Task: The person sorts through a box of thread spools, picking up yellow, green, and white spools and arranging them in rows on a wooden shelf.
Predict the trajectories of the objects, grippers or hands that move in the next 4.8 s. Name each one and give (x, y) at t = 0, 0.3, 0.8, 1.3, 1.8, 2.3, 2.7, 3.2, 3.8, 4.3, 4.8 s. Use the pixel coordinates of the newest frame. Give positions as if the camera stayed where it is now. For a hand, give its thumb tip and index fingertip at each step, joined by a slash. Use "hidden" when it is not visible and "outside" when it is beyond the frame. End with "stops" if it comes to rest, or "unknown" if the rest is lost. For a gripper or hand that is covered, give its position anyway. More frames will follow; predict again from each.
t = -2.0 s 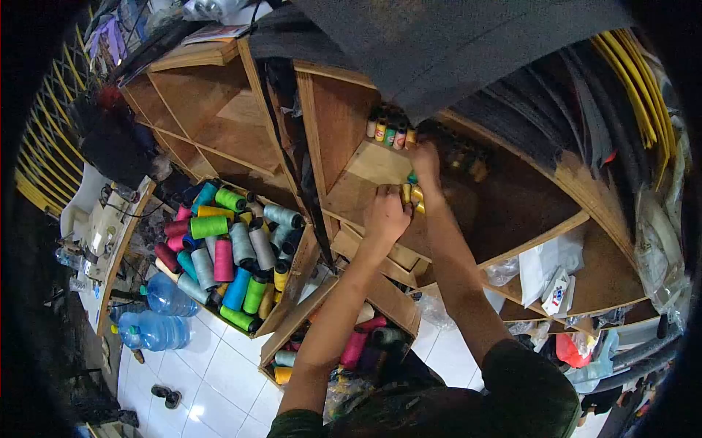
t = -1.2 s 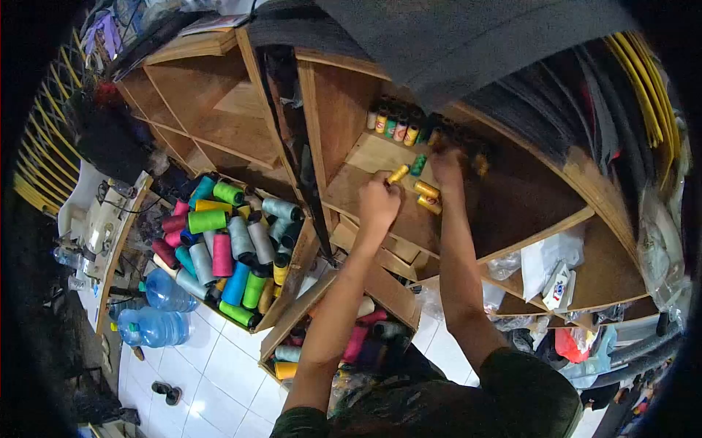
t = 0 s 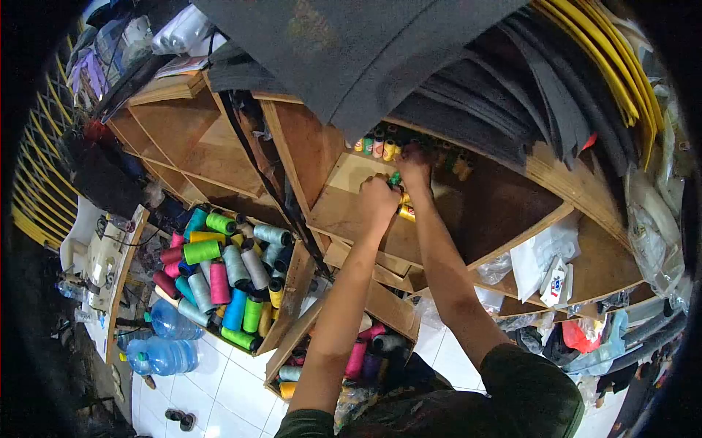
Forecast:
small green thread spool: (395, 180) (387, 174) (412, 154) (405, 155) (406, 155) (406, 155) (406, 155) (406, 155) (406, 155) (406, 155) hidden
small yellow thread spool: (406, 198) (406, 198) (406, 198) (405, 198) (406, 200) (418, 157) (416, 156) (415, 158) (415, 158) (415, 158) hidden
small yellow labelled thread spool: (408, 214) (408, 214) (408, 214) (408, 214) (414, 220) (415, 216) (381, 188) (392, 189) (428, 159) (425, 162) hidden
left hand: (394, 186)/(386, 185) (388, 184)/(381, 182) (402, 196)/(395, 180) (402, 205)/(399, 186) (395, 215)/(394, 205) (411, 224)/(409, 206) (381, 199)/(373, 192) (391, 202)/(383, 190) (389, 201)/(379, 183) (386, 210)/(383, 191) (294, 421)/(276, 399)
right hand: (398, 151)/(407, 147) (402, 153)/(413, 147) (413, 153)/(424, 146) (408, 151)/(414, 147) (410, 204)/(403, 195) (417, 164)/(426, 165) (414, 162)/(420, 159) (398, 192)/(402, 185) (427, 163)/(430, 164) (421, 177)/(427, 172) (362, 396)/(352, 387)

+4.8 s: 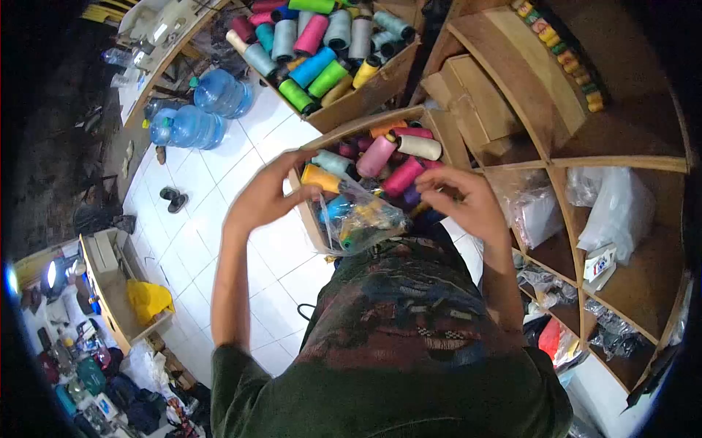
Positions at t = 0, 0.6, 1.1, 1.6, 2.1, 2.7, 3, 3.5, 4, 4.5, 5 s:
clear plastic bag of spools: (362, 219) (394, 211) (397, 221) (397, 218) (411, 233) (394, 222) (388, 218) (369, 212) (363, 211) (357, 214) (364, 216)
small black thread spool: hidden hidden hidden hidden hidden (511, 251) (500, 248) (482, 247) (478, 237) (473, 231) (467, 232)
small teal thread spool: hidden hidden hidden hidden hidden (522, 263) (513, 260) (497, 259) (492, 250) (488, 243) (483, 243)
small yellow thread spool: hidden hidden (377, 216) (373, 218) (431, 265) (535, 230) (520, 227) (500, 225) (496, 215) (489, 208) (483, 209)
left hand: (317, 191)/(314, 154) (414, 246)/(410, 241) (448, 261)/(445, 254) (444, 251)/(439, 245) (367, 257)/(361, 243) (408, 239)/(410, 231) (411, 228)/(416, 221) (394, 228)/(402, 222) (373, 232)/(389, 219) (372, 227)/(391, 215) (386, 226)/(396, 221)
right hand: (428, 194)/(422, 178) (369, 223)/(363, 193) (372, 236)/(379, 197) (366, 232)/(377, 201) (433, 293)/(407, 252) (539, 253)/(538, 198) (523, 246)/(515, 203) (502, 245)/(496, 204) (500, 232)/(492, 193) (495, 223)/(485, 185) (488, 226)/(480, 188)

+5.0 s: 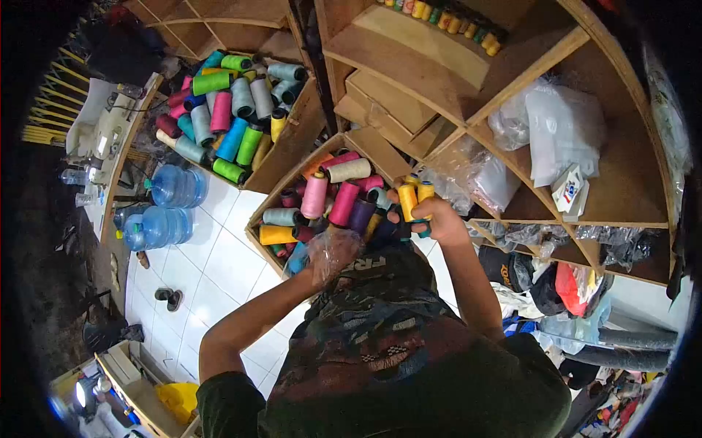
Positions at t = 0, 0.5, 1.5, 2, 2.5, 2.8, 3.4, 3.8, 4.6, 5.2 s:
clear plastic bag of spools: (331, 252) (327, 250) (332, 251) (331, 253) (333, 250) (323, 252) (311, 271) (307, 276) (326, 263) (325, 275)
small black thread spool: (404, 228) (399, 231) (387, 235) (388, 235) (390, 230) (388, 231) (374, 234) (372, 235) hidden hidden
small green thread spool: hidden hidden hidden hidden hidden hidden hidden hidden (346, 255) (346, 272)
small teal thread spool: (423, 231) (418, 231) (407, 233) (408, 232) (410, 229) (408, 230) (394, 229) (391, 231) (376, 227) (384, 207)
small yellow thread spool: (409, 200) (400, 201) (385, 205) (387, 204) (389, 202) (387, 201) (369, 206) (365, 208) (352, 204) (321, 243)
left hand: (346, 254)/(354, 245) (349, 251)/(357, 246) (352, 253)/(361, 244) (346, 255)/(358, 249) (347, 253)/(353, 249) (344, 254)/(354, 242) (327, 280)/(332, 262) (331, 283)/(340, 260) (345, 268)/(357, 244) (346, 285)/(351, 260)
right hand: (419, 213)/(399, 183) (409, 214)/(389, 185) (394, 217)/(375, 193) (394, 214)/(376, 196) (398, 212)/(380, 190) (395, 212)/(377, 190) (373, 216)/(364, 205) (370, 218)/(359, 208) (351, 221)/(343, 204) (330, 256)/(320, 254)

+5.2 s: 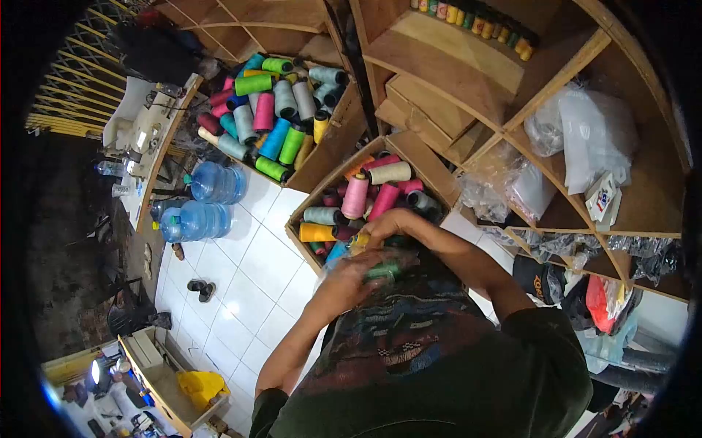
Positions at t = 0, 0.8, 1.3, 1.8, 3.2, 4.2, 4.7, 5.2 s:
clear plastic bag of spools: (362, 274) (354, 256) stops
small black thread spool: hidden (413, 178) (466, 107) (500, 60) hidden (500, 63) (499, 50) (508, 44)
small green thread spool: (383, 270) (322, 144) (372, 70) (405, 29) (411, 32) (407, 32) (408, 36) (418, 27)
small green thread spool: hidden (308, 112) hidden hidden (425, 25) stops
small white thread spool: hidden (336, 115) hidden hidden (432, 37) stops
small teal thread spool: (423, 209) (435, 179) hidden hidden (485, 68) stops
small yellow thread spool: (360, 242) (406, 149) (454, 49) (459, 54) stops
left hand: (383, 283)/(389, 259) (326, 118)/(327, 102) (435, 51)/(435, 33) (444, 48)/(437, 20) (410, 36)/(406, 11) (410, 39)/(401, 12) (410, 48)/(400, 23) (422, 38)/(412, 18)
right hand: (368, 256)/(358, 253) (411, 162)/(400, 150) (457, 64)/(470, 45) (451, 62)/(471, 41) (497, 32)/(501, 35) (504, 55)/(516, 51) (498, 56)/(503, 56) (504, 45)/(514, 44)

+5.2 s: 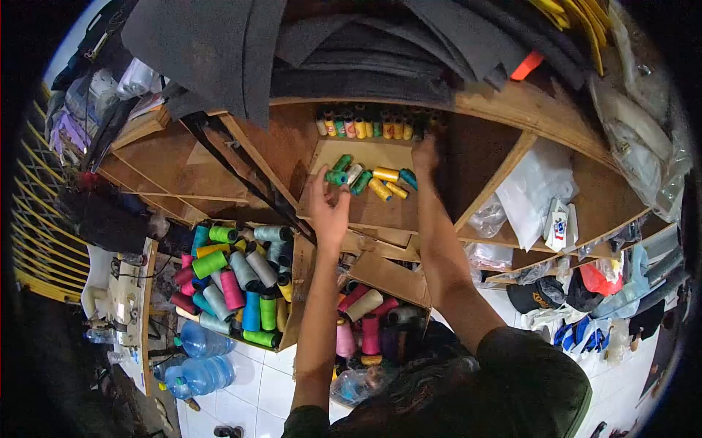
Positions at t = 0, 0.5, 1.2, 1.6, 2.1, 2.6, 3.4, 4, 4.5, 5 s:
small green thread spool: (336, 177) (363, 158) (425, 135) stops
small green thread spool: (342, 163) (342, 163) (343, 164) (349, 151) (404, 139) (433, 138) stops
left hand: (343, 188)/(327, 168) (365, 166)/(361, 159) (341, 170)/(335, 162) (347, 160)/(344, 150) (402, 152)/(396, 138) (437, 141)/(428, 138) (434, 139)/(429, 135) (432, 140)/(428, 135) (435, 140)/(431, 137) (358, 170)/(347, 158)
right hand: (417, 136)/(425, 129) (407, 151)/(408, 145) (424, 134)/(431, 129) (426, 134)/(435, 129) (413, 155)/(414, 149) (424, 192)/(430, 175) (412, 188)/(430, 169) (409, 190)/(434, 168) (413, 189)/(434, 170) (416, 179)/(416, 170)

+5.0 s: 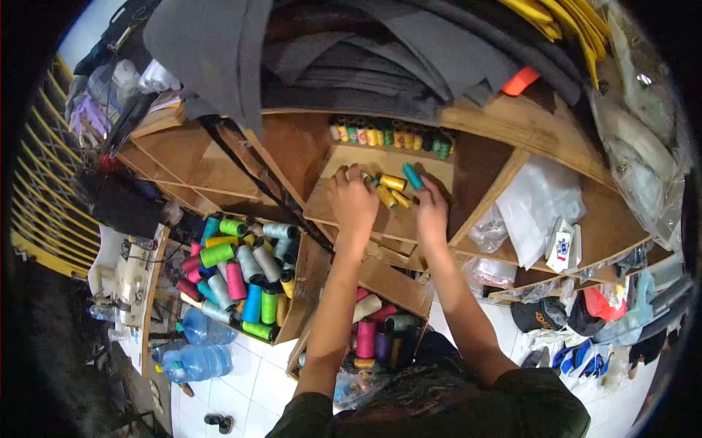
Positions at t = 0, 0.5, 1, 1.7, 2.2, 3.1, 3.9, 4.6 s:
small white thread spool: (356, 177) (352, 172) (449, 150) hidden hidden (448, 157) stops
small teal thread spool: (412, 176) (406, 167) (412, 168) (420, 170) (420, 170) (329, 141) stops
small yellow thread spool: (393, 182) (393, 182) (393, 182) (393, 182) (393, 182) (391, 179) (396, 176) (360, 142)
left hand: (363, 177)/(354, 165) (347, 181)/(346, 173) (446, 159)/(442, 149) (446, 154)/(446, 155) (446, 154)/(444, 152) (330, 149)/(323, 148) (332, 140)/(328, 144) (367, 195)/(359, 186)
right hand: (421, 189)/(421, 180) (406, 181)/(408, 176) (406, 188)/(419, 180) (409, 182)/(410, 184) (410, 184)/(417, 178) (397, 184)/(396, 172) (402, 184)/(404, 172) (359, 150)/(363, 143)

